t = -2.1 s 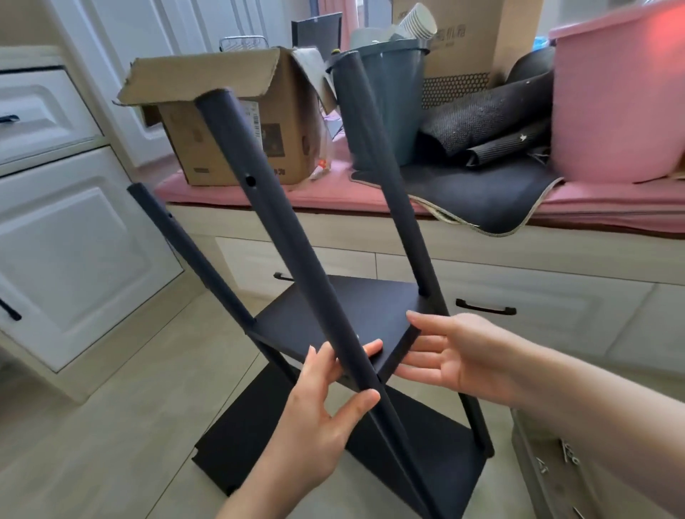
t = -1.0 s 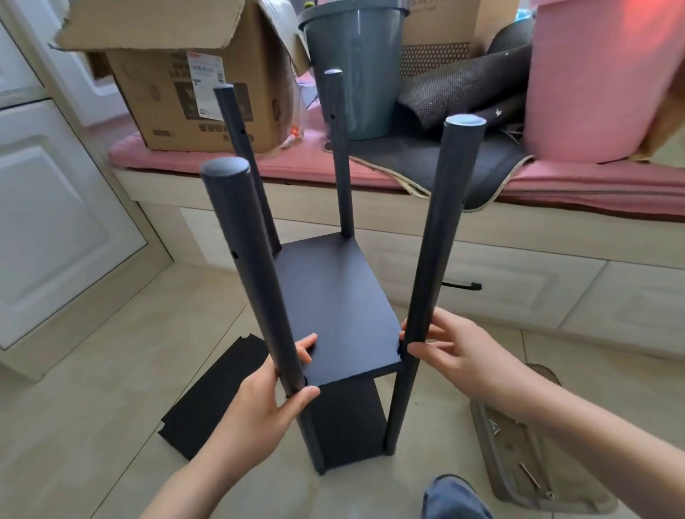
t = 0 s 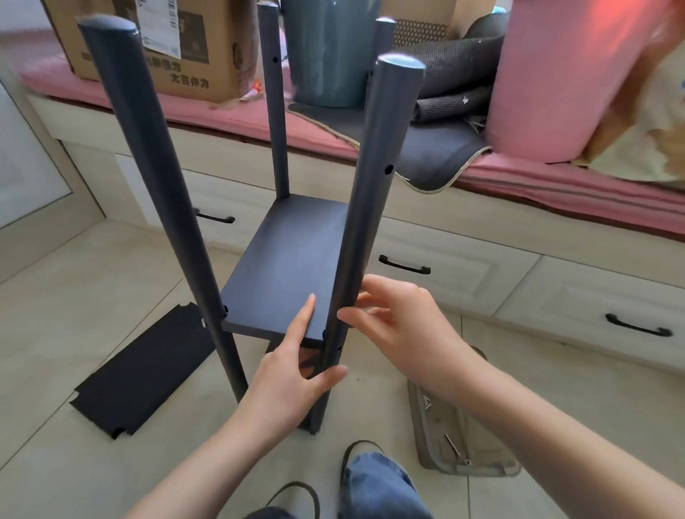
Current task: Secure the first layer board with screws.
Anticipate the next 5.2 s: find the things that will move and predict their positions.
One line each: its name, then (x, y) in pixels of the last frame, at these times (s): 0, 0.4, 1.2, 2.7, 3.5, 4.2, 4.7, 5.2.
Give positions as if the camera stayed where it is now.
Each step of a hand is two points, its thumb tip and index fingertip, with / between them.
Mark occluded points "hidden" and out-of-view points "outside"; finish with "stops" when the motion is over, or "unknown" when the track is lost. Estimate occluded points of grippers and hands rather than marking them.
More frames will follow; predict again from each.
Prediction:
silver screw: hidden hidden hidden (399, 388) (353, 346) stops
left hand: (351, 364)/(313, 287) (345, 353)/(317, 294) (354, 347)/(333, 307) (359, 345)/(338, 294) (352, 348)/(328, 286) (346, 345)/(330, 289) (349, 349)/(330, 290) (306, 344)/(273, 324)
right hand: (340, 308)/(330, 295) (356, 311)/(348, 304) (428, 413)/(430, 397) (402, 392)/(403, 388) (358, 349)/(349, 355) (352, 336)/(353, 332) (358, 352)/(353, 336) (358, 358)/(357, 347)

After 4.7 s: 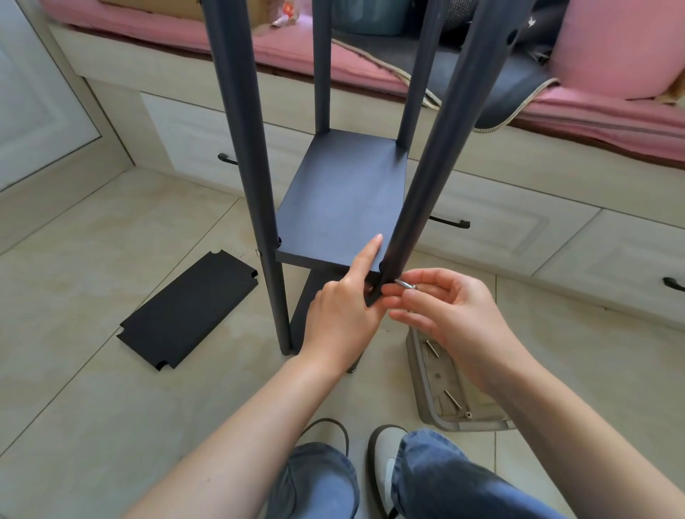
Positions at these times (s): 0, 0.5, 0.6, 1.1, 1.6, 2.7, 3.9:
left hand: (392, 293)/(374, 231) (350, 284)/(317, 261) (345, 276)/(317, 278) (372, 266)/(365, 255) (371, 264)/(362, 253) stops
right hand: (406, 294)/(401, 278) (404, 300)/(405, 289) (403, 300)/(404, 290) (397, 297)/(401, 290) (394, 290)/(399, 287) (387, 287)/(400, 288) (388, 282)/(397, 288)

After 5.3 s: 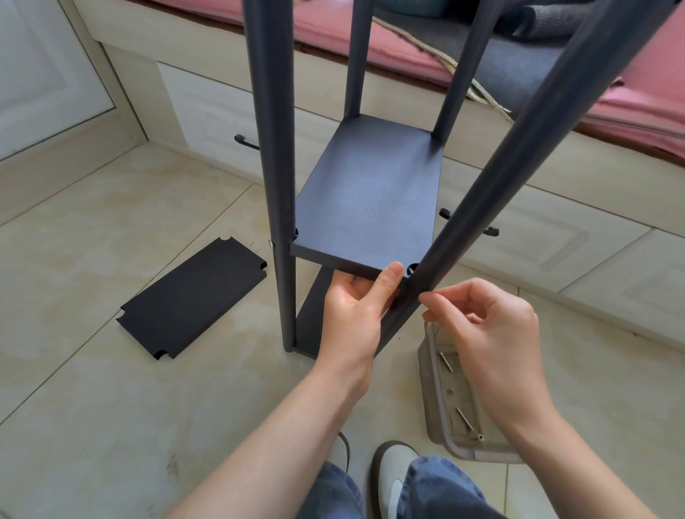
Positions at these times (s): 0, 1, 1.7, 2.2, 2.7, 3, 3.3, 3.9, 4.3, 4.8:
black metal shelf rack: (370, 190) (370, 189) (372, 190) (370, 190) (369, 189) (371, 189) (371, 191) (364, 190) (341, 197) (348, 185)
left hand: (401, 270)/(390, 256) (395, 262)/(386, 255) (393, 264)/(386, 252) (395, 266)/(389, 259) (392, 262)/(386, 253) (395, 263)/(384, 251) (403, 262)/(388, 255) (411, 300)/(383, 258) (378, 299)/(336, 255) (343, 292)/(306, 225)
right hand: (422, 295)/(428, 305) (415, 296)/(423, 302) (415, 295)/(430, 300) (428, 297)/(423, 299) (422, 296)/(422, 302) (425, 294)/(424, 300) (427, 292)/(428, 301) (414, 287)/(418, 291) (382, 285)/(392, 258) (347, 234)/(354, 241)

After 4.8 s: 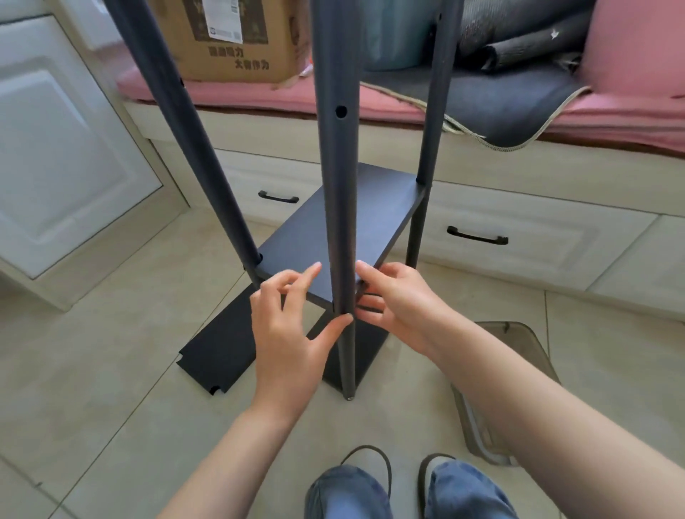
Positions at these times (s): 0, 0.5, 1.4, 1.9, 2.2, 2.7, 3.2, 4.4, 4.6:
black metal shelf rack: (345, 227) (352, 228) (331, 241) (328, 248) (335, 246) (359, 244) (353, 240) (279, 254) (257, 273)
small metal nut: hidden hidden hidden hidden hidden hidden hidden (329, 313) (315, 323)
left hand: (351, 314)/(315, 264) (354, 317)/(349, 279) (333, 339)/(313, 293) (318, 331)/(298, 294) (331, 328)/(310, 291) (347, 322)/(323, 278) (340, 316)/(318, 268) (257, 318)/(232, 278) (231, 340)/(207, 305)
right hand: (351, 265)/(360, 270) (343, 270)/(347, 268) (331, 288)/(335, 290) (442, 318)/(435, 323) (492, 372)/(490, 379) (502, 389)/(501, 389) (508, 386)/(497, 385) (330, 317)/(331, 312) (317, 323)/(315, 321)

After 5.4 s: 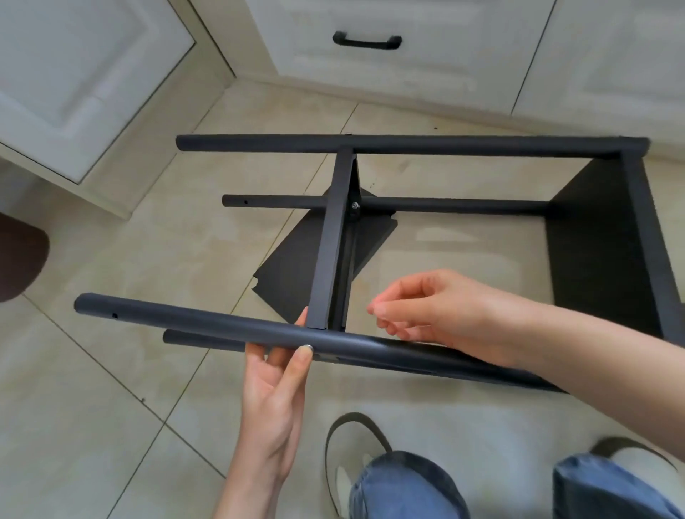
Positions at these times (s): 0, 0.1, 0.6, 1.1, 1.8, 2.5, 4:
black metal shelf rack: (337, 244) (339, 245) (332, 256) stops
left hand: (326, 348)/(287, 315) (328, 351)/(288, 318) (312, 375)/(292, 337) (317, 373)/(289, 335) (316, 373)/(299, 345) stops
right hand: (375, 314)/(372, 320) (361, 322)/(356, 318) (325, 336)/(326, 335) (323, 340)/(320, 345) (323, 344)/(324, 353) (316, 344)/(326, 359) (323, 339)/(325, 353)

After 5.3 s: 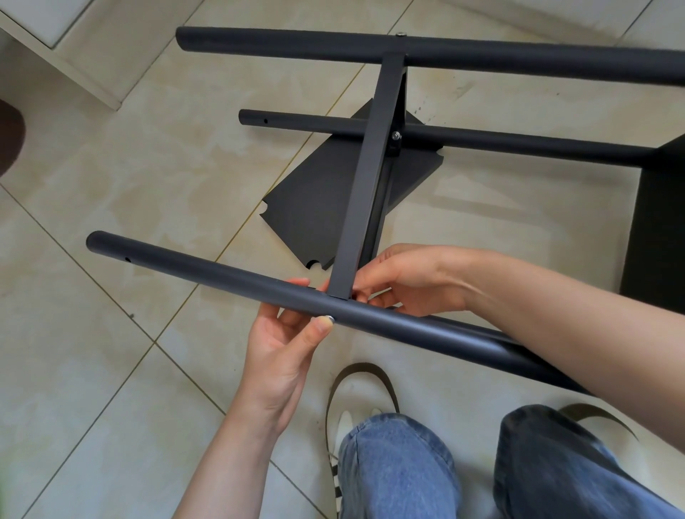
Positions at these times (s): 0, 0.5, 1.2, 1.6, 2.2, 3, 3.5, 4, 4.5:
black metal shelf rack: (370, 182) (371, 181) (370, 181) (370, 181) (371, 184) outside hidden hidden hidden
left hand: (337, 323)/(313, 283) (337, 325)/(313, 285) (338, 325)/(315, 286) (337, 324)/(314, 284) (333, 323)/(311, 282) (355, 294)/(274, 131) unknown
right hand: (345, 292)/(350, 306) (347, 296)/(356, 308) (351, 292)/(360, 300) (353, 290)/(354, 291) (353, 240)/(367, 208) (426, 88)/(413, 64) unknown

